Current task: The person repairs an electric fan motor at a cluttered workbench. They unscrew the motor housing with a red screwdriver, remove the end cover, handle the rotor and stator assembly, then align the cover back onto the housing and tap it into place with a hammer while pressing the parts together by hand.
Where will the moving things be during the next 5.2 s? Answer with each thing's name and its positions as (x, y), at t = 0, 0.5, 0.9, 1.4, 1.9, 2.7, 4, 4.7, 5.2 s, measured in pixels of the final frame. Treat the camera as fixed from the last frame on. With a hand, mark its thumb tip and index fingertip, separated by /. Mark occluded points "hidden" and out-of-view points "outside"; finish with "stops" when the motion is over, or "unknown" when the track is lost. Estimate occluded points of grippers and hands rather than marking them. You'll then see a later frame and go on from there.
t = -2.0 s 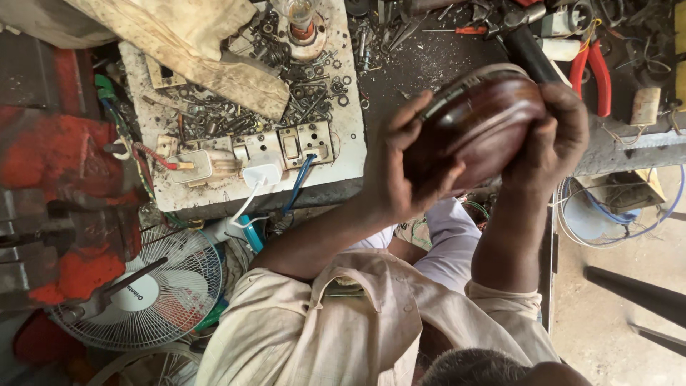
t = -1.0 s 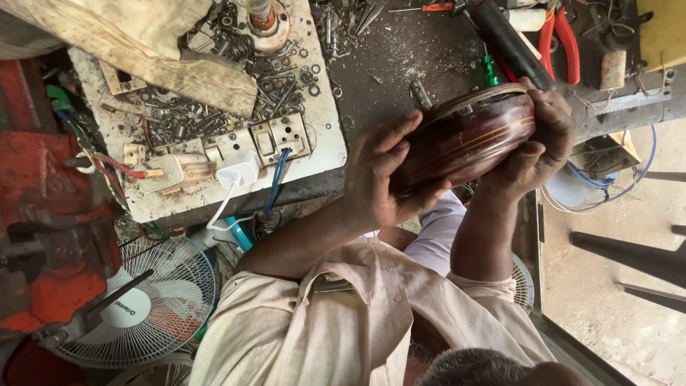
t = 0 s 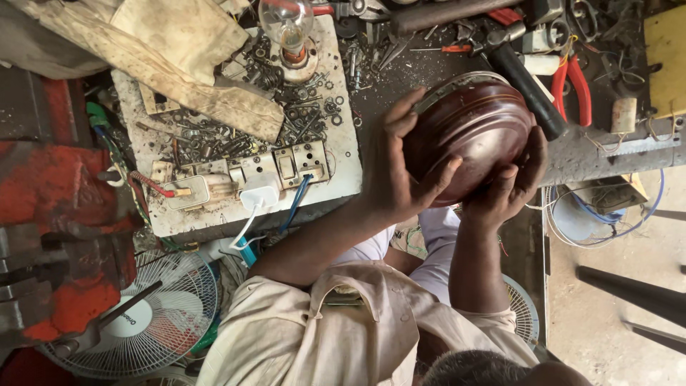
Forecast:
maroon fan motor housing: (467, 137) (470, 136) (473, 133) (470, 134) (478, 154) (486, 202) (465, 180) (445, 144) (454, 151)
left hand: (453, 160)/(413, 116) (456, 147)/(419, 111) (463, 139)/(422, 110) (460, 140)/(412, 82) (465, 195)/(431, 137) (466, 257)/(462, 208) (494, 212)/(478, 123) (469, 164)/(454, 82) (483, 169)/(445, 124)
right hand: (513, 173)/(538, 129) (512, 163)/(539, 128) (518, 150)/(542, 119) (514, 146)/(539, 113) (549, 168)/(529, 128) (544, 215)/(526, 149) (478, 229)/(491, 180) (429, 197)/(473, 163) (433, 189)/(478, 152)

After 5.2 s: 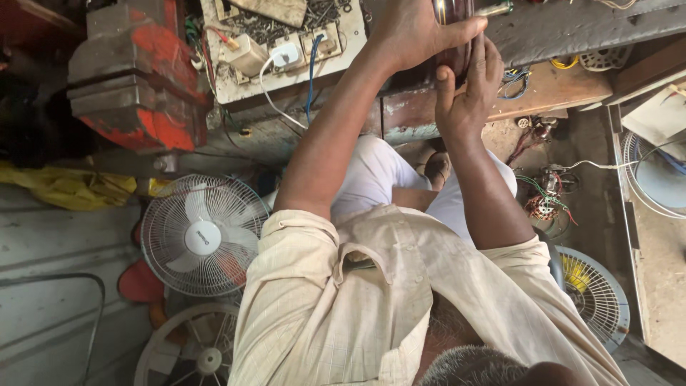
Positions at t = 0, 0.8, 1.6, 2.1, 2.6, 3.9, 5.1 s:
maroon fan motor housing: (454, 27) (448, 51) (446, 53) (466, 23) (467, 22) (463, 27) (459, 17)
left hand: (478, 29)/(446, 6) (471, 60)/(443, 23) (471, 85)/outside (477, 65)/outside (489, 57)/outside (497, 70)/outside (486, 53)/outside
right hand: (440, 68)/(482, 31) (432, 99)/(476, 54) (443, 145)/(470, 87) (534, 46)/(551, 29) (470, 96)/(499, 38) (460, 115)/(489, 58) (473, 78)/(497, 18)

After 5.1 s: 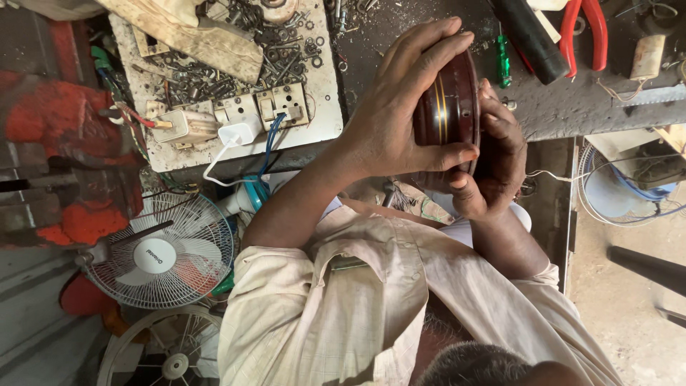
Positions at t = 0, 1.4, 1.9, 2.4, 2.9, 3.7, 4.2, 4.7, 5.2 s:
maroon fan motor housing: (448, 109) (414, 119) (409, 111) (417, 111) (422, 115) (423, 113) (418, 116) (412, 112) (484, 97)
left hand: (473, 157)/(460, 42) (432, 149)/(415, 51) (416, 128)/(392, 39) (430, 137)/(414, 41) (436, 149)/(424, 47) (436, 145)/(427, 47) (434, 145)/(424, 46) (427, 138)/(408, 45) (502, 165)/(458, 34)
right hand: (455, 182)/(489, 116) (459, 182)/(465, 97) (447, 168)/(456, 108) (448, 169)/(461, 111) (445, 172)/(461, 111) (445, 168)/(462, 111) (441, 170)/(456, 104) (444, 162)/(452, 108) (540, 136)/(517, 84)

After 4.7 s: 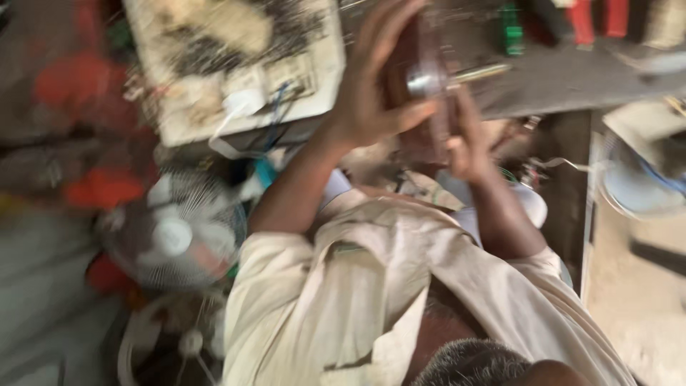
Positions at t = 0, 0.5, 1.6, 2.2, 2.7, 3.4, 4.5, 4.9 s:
maroon fan motor housing: (418, 86) (492, 68) (396, 101) (425, 100) (464, 107) stops
left hand: (432, 107)/(412, 11) (509, 133)/outside (400, 145)/(351, 88) (427, 143)/(375, 85) (479, 151)/(429, 95) (498, 146)/(453, 86) (509, 145)/(464, 95) (509, 146)/(465, 98)
right hand: (453, 139)/(462, 85) (552, 109)/(528, 57) (449, 105)/(460, 84) (570, 91)/(567, 86) (629, 67)/(624, 67) (535, 113)/(536, 117) (516, 114)/(517, 110) (511, 119)/(514, 114)

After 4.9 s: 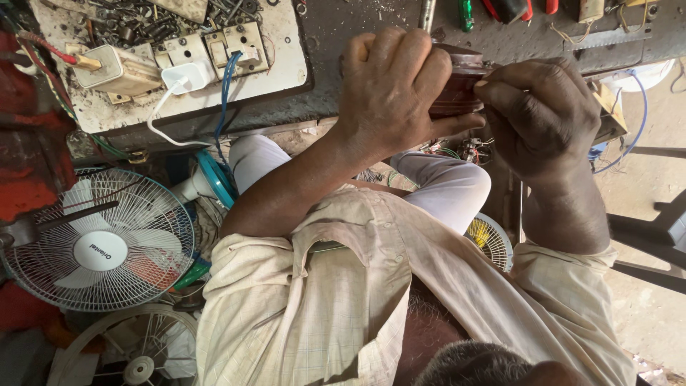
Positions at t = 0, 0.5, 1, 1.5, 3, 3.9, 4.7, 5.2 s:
maroon fan motor housing: (437, 84) (439, 83) (440, 82) (441, 84) (440, 80) (404, 80) (414, 65) (412, 67)
left hand: (481, 123)/(432, 74) (481, 123)/(437, 67) (482, 122)/(438, 66) (484, 123)/(440, 67) (488, 113)/(449, 49) (410, 159)/(413, 132) (389, 116)/(372, 29) (387, 112)/(373, 34)
right hand: (480, 95)/(486, 89) (481, 96)/(494, 91) (484, 88)/(498, 88) (477, 89)/(499, 86) (493, 71)/(517, 73) (455, 124)/(469, 109) (466, 100)/(472, 91) unknown

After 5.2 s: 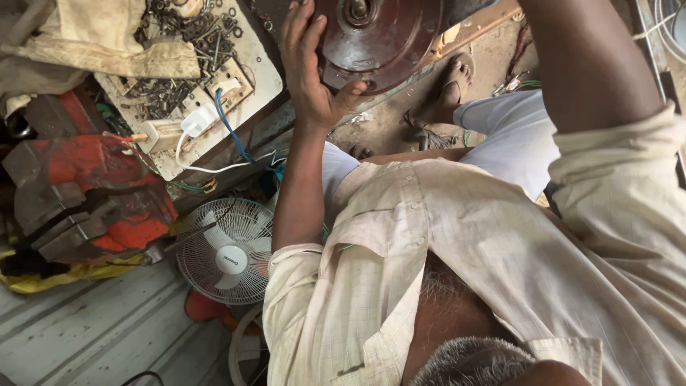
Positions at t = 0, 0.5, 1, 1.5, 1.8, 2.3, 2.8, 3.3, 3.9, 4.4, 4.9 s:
maroon fan motor housing: (373, 30) (372, 30) (366, 41) (365, 43) (364, 43) (365, 45) (365, 44) (365, 48) stops
black-handled hammer: hidden (512, 23) (491, 90) (496, 79) (487, 81) (480, 87) (479, 88) (481, 86) (480, 90) (501, 68) (511, 66)
left hand: (367, 85)/(319, 18) (363, 89)/(318, 21) (354, 93)/(312, 24) (351, 94)/(311, 27) (353, 94)/(312, 27) (354, 96)/(312, 28) (354, 96)/(313, 28) (357, 96)/(323, 28) stops

